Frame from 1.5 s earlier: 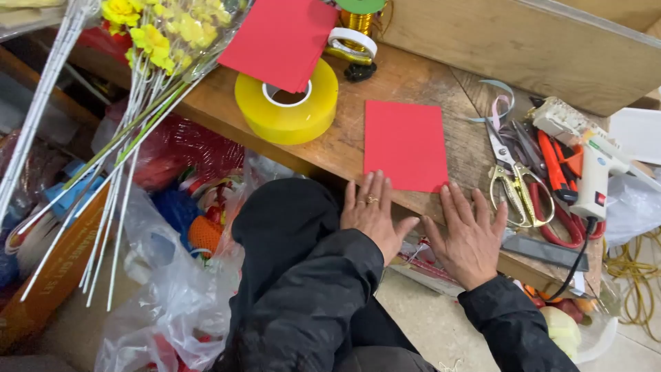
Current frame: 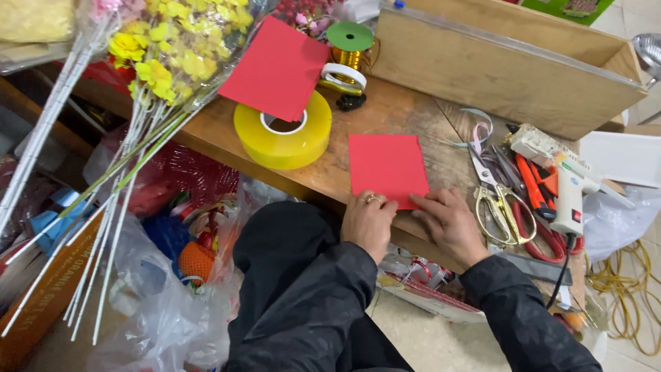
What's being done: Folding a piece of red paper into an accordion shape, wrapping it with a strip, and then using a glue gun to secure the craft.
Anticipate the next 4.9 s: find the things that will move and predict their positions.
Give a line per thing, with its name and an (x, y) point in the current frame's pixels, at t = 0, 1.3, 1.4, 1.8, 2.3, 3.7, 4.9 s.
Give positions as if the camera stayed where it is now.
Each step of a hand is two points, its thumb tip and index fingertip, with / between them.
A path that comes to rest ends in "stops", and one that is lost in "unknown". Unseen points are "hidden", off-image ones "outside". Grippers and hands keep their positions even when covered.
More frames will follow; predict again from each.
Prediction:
red paper sheet: (387, 170) (393, 169) (393, 170) (393, 169) (394, 170) (394, 170) (402, 164)
left hand: (396, 211)/(396, 200) (391, 222)/(393, 199) (391, 230)/(394, 202) (393, 259)/(394, 206) (391, 261)/(394, 206) (401, 259)/(403, 206) (391, 243)/(390, 192)
right hand: (415, 213)/(412, 199) (406, 218)/(407, 201) (403, 224)/(408, 202) (405, 241)/(408, 203) (404, 239)/(410, 200) (416, 247)/(431, 204) (411, 244)/(435, 203)

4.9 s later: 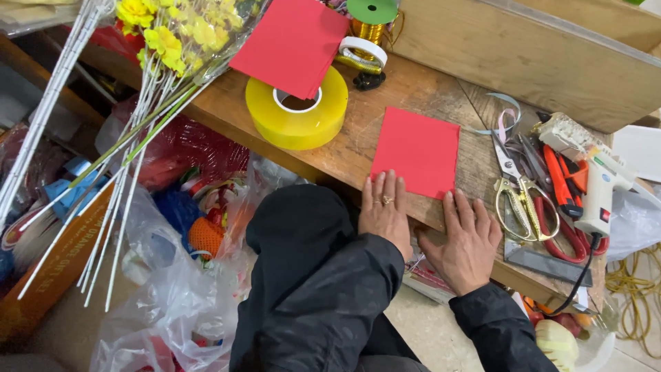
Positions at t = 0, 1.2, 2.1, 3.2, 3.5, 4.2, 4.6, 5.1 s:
red paper sheet: (416, 152) (473, 67) (403, 150) (404, 150) (404, 151) (404, 154) (405, 151) (408, 156)
left hand: (399, 234)/(401, 180) (381, 211)/(380, 183) (404, 175)/(401, 176) (406, 229)/(402, 189) (410, 237)/(403, 188) (411, 237)/(399, 184) (435, 231)/(441, 185) (375, 211)/(374, 172)
right hand: (420, 236)/(448, 195) (492, 143)/(492, 129) (429, 181)/(428, 175) (413, 206)/(412, 186) (414, 206)/(411, 186) (441, 209)/(438, 189) (443, 209)/(440, 190) (447, 212)/(444, 192)

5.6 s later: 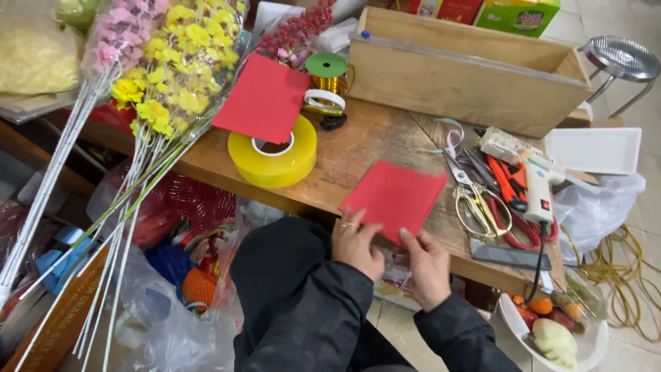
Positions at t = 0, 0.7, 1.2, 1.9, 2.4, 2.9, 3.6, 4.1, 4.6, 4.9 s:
red paper sheet: (395, 198) (374, 182) (377, 179) (379, 178) (378, 179) (378, 179) (379, 178) (378, 182) (378, 182) (388, 199)
left hand: (371, 249)/(381, 228) (379, 212)/(376, 207) (379, 206)/(379, 199) (383, 207)/(379, 205) (381, 208)/(376, 208) (344, 183)/(340, 176) (408, 223)/(381, 198) (389, 225)/(358, 199) (373, 220)/(348, 194) (380, 237)/(363, 227)
right hand: (402, 232)/(400, 231) (402, 215)/(398, 205) (400, 199)/(400, 194) (405, 205)/(405, 198) (386, 219)/(387, 202) (384, 220)/(387, 204) (385, 225)/(388, 206) (412, 222)/(410, 205) (415, 222)/(412, 204) (406, 244)/(401, 262)

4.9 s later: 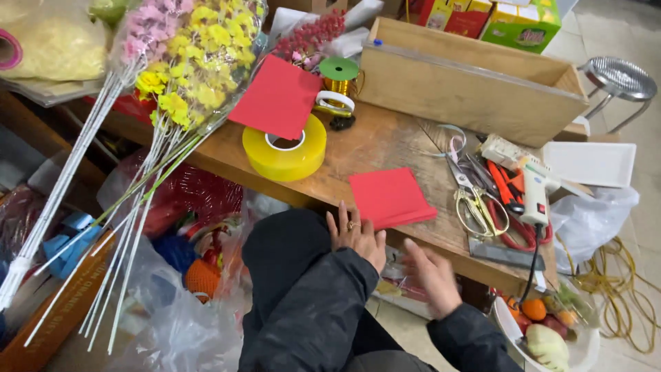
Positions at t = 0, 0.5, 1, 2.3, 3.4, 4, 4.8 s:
red paper sheet: (391, 197) (404, 154) (386, 180) stops
left hand: (382, 232)/(366, 223) (371, 210)/(356, 179) (386, 209)/(383, 208) (388, 202)/(385, 202) (416, 230)/(391, 200) (414, 235)/(392, 202) (399, 237)/(392, 203)
right hand: (407, 240)/(402, 257) (432, 189)/(432, 178) (406, 207)/(401, 199) (407, 202)/(406, 195) (406, 206)/(405, 198) (414, 211)/(410, 200) (396, 217)/(394, 201)

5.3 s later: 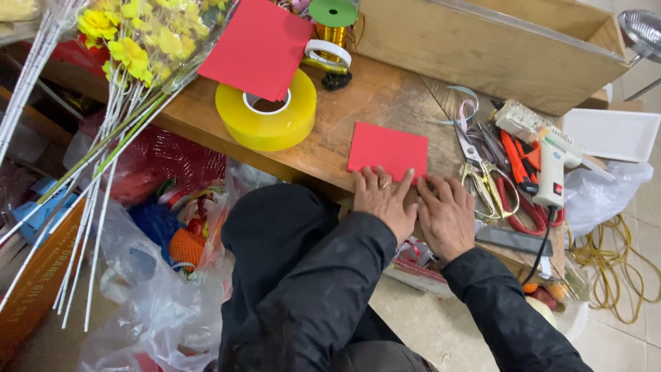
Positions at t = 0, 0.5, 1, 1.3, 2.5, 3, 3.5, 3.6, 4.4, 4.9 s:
red paper sheet: (388, 152) (389, 155) (403, 190) (411, 192) (388, 159) stops
left hand: (418, 207)/(408, 170) (373, 196)/(348, 165) (379, 212)/(358, 199) (372, 212)/(371, 203) (379, 176)/(375, 181) (383, 176)/(384, 169) (385, 179)/(383, 177) (385, 179)/(383, 178) (391, 210)/(396, 175) (392, 209)/(393, 179)
right hand: (419, 206)/(416, 185) (421, 203)/(417, 183) (423, 229)/(431, 221) (427, 235)/(426, 238) (412, 184)/(406, 178) (414, 174)/(411, 166) (412, 177)/(411, 169) (412, 178)/(409, 172) (396, 198)/(397, 181) (426, 197)/(425, 179)

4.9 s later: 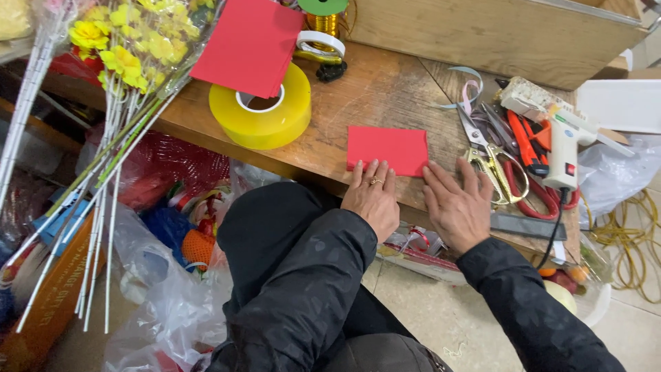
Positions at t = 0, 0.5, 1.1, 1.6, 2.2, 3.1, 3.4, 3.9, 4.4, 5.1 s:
red paper sheet: (387, 151) (387, 151) (389, 167) (390, 141) (385, 155) stops
left hand: (393, 202)/(393, 171) (414, 197)/(383, 169) (375, 219)/(366, 203) (376, 171)/(373, 133) (379, 174)/(377, 177) (382, 177)/(377, 184) (381, 177)/(379, 185) (380, 175)/(385, 167) (380, 175)/(382, 170) (382, 175)/(380, 174)
right hand: (427, 188)/(425, 169) (426, 190)/(425, 170) (400, 219)/(394, 226) (426, 167)/(423, 153) (413, 181)/(408, 172) (415, 183)/(411, 179) (414, 179)/(412, 175) (412, 171)/(410, 166) (413, 169)/(411, 161) (394, 190)/(391, 174)

